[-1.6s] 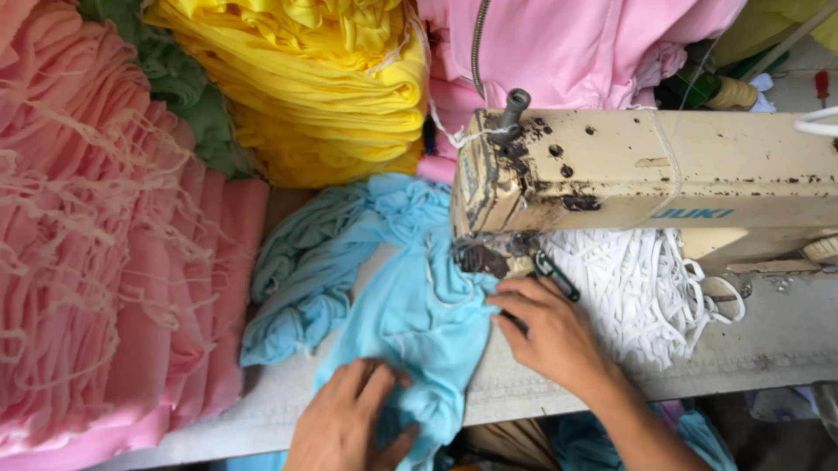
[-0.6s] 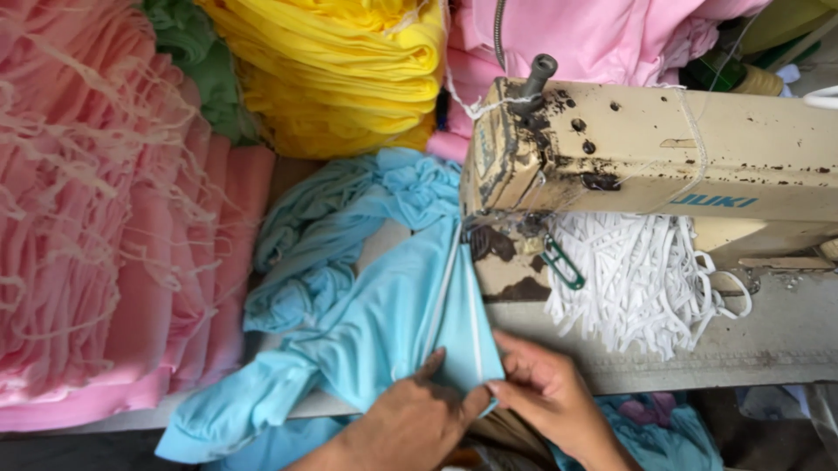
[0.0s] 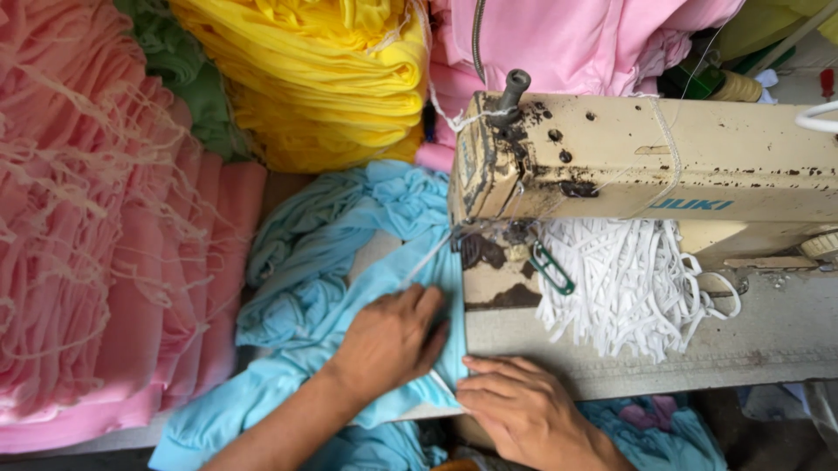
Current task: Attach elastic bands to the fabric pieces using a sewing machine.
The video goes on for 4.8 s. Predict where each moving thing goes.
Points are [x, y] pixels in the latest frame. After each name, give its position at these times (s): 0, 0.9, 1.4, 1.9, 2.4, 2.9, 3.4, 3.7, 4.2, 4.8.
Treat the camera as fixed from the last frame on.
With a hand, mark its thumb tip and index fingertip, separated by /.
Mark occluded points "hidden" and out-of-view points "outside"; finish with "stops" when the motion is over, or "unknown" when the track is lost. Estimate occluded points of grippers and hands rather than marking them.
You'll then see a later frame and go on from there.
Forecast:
light blue fabric piece: [354, 334] [385, 283] [377, 261] [379, 275] [378, 313] [388, 302] [380, 326] [347, 331] [365, 284] [382, 252]
white elastic band: [440, 381] [439, 274] [429, 231] [426, 272] [468, 326] [432, 270] [438, 295] [450, 381] [448, 323] [459, 315]
left hand: [446, 327]/[433, 313] [400, 289]/[407, 273] [441, 314]/[425, 313] [449, 359]/[440, 347] [455, 422]/[476, 399] [413, 318]/[392, 353] [474, 442]/[482, 400] [457, 335]/[436, 326] [438, 302]/[464, 274] [426, 330]/[411, 333]
right hand: [464, 399]/[456, 392] [467, 276]/[460, 273] [447, 346]/[449, 313] [441, 345]/[441, 303] [487, 376]/[481, 402] [486, 386]/[481, 348] [481, 383]/[460, 366] [470, 391]/[464, 388] [474, 335]/[468, 334] [454, 322]/[443, 295]

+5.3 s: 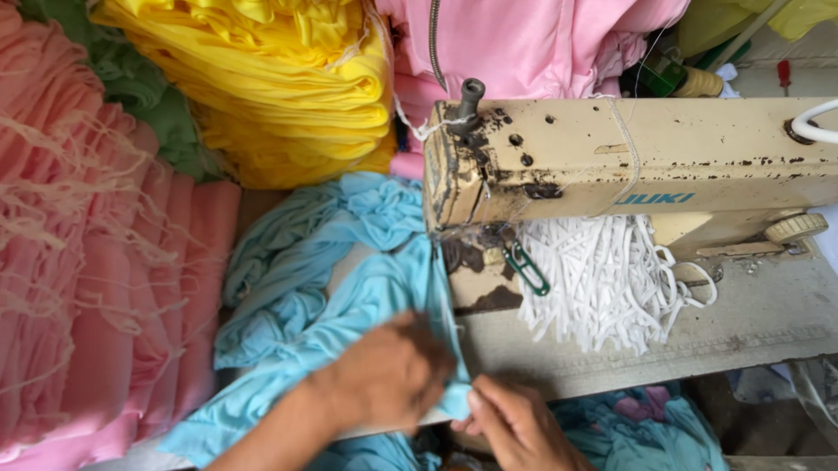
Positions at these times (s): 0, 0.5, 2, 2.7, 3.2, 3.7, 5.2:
light blue fabric piece: [360, 314] [358, 339] [365, 326] [352, 338] [359, 267] [339, 306] [364, 217]
left hand: [453, 383]/[429, 381] [455, 452]/[458, 405] [420, 376]/[406, 374] [435, 356]/[452, 327] [411, 294]/[441, 275] [452, 355]/[423, 359] [401, 252]/[409, 247]
right hand: [471, 397]/[461, 410] [471, 416]/[476, 426] [468, 404]/[440, 367] [471, 430]/[459, 425] [448, 335]/[445, 332] [457, 422]/[449, 418] [414, 313]/[403, 288]

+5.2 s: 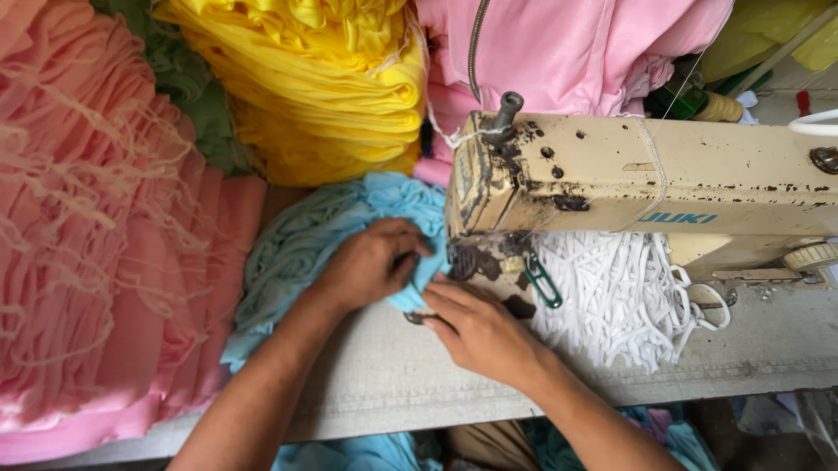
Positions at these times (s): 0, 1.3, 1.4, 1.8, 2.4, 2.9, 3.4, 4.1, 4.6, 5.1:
light blue fabric piece: [386, 222] [350, 275] stops
light blue fabric piece: hidden [300, 456] outside outside outside outside [464, 375] [436, 437] stops
white elastic band: hidden hidden hidden hidden hidden hidden hidden hidden [551, 330] [409, 427]
left hand: [417, 259]/[425, 255] [269, 462]/[263, 447] [360, 422]/[361, 408] [222, 468]/[227, 466] [449, 417]/[472, 390] [461, 353]/[482, 340] [432, 251]/[433, 245] unknown
right hand: [428, 320]/[418, 295] [392, 425]/[392, 401] [390, 437]/[390, 408] [420, 422]/[422, 381] [546, 358]/[534, 373] [510, 348]/[505, 348] [471, 258]/[488, 268] [591, 268]/[589, 259] [559, 338]/[551, 329] [429, 416]/[427, 414]

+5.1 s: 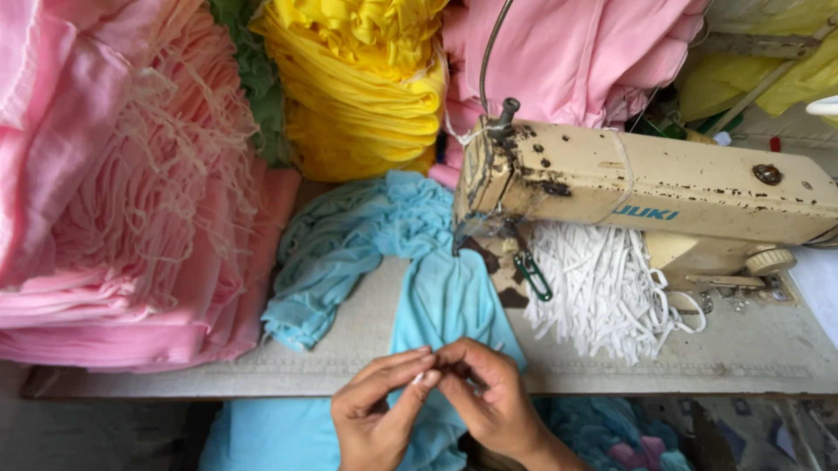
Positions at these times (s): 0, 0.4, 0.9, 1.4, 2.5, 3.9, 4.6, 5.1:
light blue fabric piece: [452, 314] [452, 314] [452, 314] [452, 314] [477, 354] [501, 369] [476, 380] [451, 367]
white elastic band: [420, 378] [405, 332] [463, 400] [460, 382] [469, 337] hidden hidden [471, 303]
left hand: [437, 378]/[432, 361] [292, 322]/[301, 305] [424, 362]/[430, 336] [459, 367]/[464, 336] [468, 300]/[462, 287] [509, 319]/[482, 273] [487, 320]/[487, 292] [470, 326]/[489, 311]
right hand: [438, 371]/[435, 371] [528, 360]/[525, 350] [510, 364]/[506, 358] [460, 376]/[467, 361] [478, 305]/[481, 292] [729, 302]/[733, 300] [549, 307]/[555, 288] [522, 316]/[531, 300]

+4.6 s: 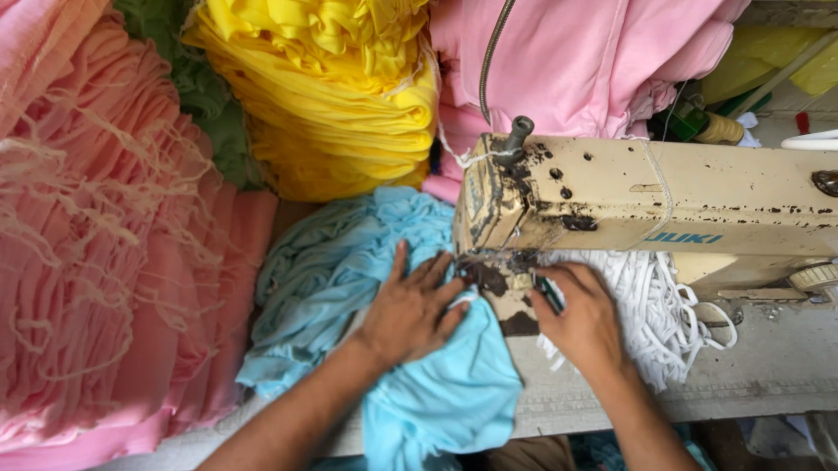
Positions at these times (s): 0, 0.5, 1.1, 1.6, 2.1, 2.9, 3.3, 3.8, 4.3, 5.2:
light blue fabric piece: [445, 386] [418, 375] [417, 361] [364, 310] [337, 334] [339, 344] [359, 308] [383, 289] [344, 327] [330, 326]
white elastic band: hidden [449, 295] [429, 280] [429, 280] [435, 287] [434, 318] [434, 333] [416, 276] [421, 311] [432, 388]
left hand: [470, 308]/[470, 279] [454, 315]/[473, 299] [393, 346]/[388, 323] [281, 357]/[320, 320] [449, 385]/[443, 380] [430, 340]/[450, 316] [428, 302]/[450, 280] [389, 293]/[393, 275] [443, 298]/[434, 289] [438, 350]/[429, 343]
right hand: [535, 290]/[540, 270] [508, 301]/[517, 283] [491, 327]/[491, 284] [436, 371]/[441, 373] [472, 402]/[460, 417] [452, 418]/[442, 413] [456, 355]/[448, 357] [446, 295]/[439, 271] [429, 414]/[448, 415] [458, 403]/[448, 399]

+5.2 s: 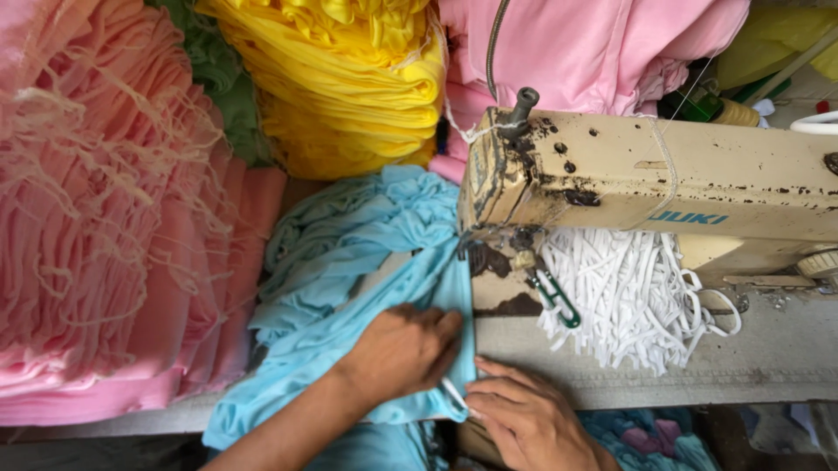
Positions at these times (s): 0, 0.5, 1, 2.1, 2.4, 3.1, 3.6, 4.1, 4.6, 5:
light blue fabric piece: [360, 334] [371, 317] [395, 294] [359, 330] [358, 324] [397, 282] [383, 338] [358, 342] [357, 315] [368, 304]
white elastic band: [453, 392] [455, 323] [446, 302] [448, 362] [448, 379] [455, 277] [471, 353] hidden hidden hidden
left hand: [457, 352]/[447, 345] [439, 297]/[457, 279] [420, 320]/[412, 314] [465, 369]/[439, 362] [445, 350]/[473, 329] [444, 311]/[426, 314] [458, 446]/[479, 424] [458, 363]/[468, 345] [447, 313]/[465, 286] [431, 377]/[427, 364]
right hand: [476, 407]/[467, 402] [475, 328]/[465, 328] [464, 332]/[459, 307] [471, 428]/[464, 422] [475, 396]/[465, 394] [446, 371]/[452, 358] [488, 406]/[484, 363] [478, 425]/[471, 422] [473, 339]/[468, 340] [474, 339]/[455, 312]

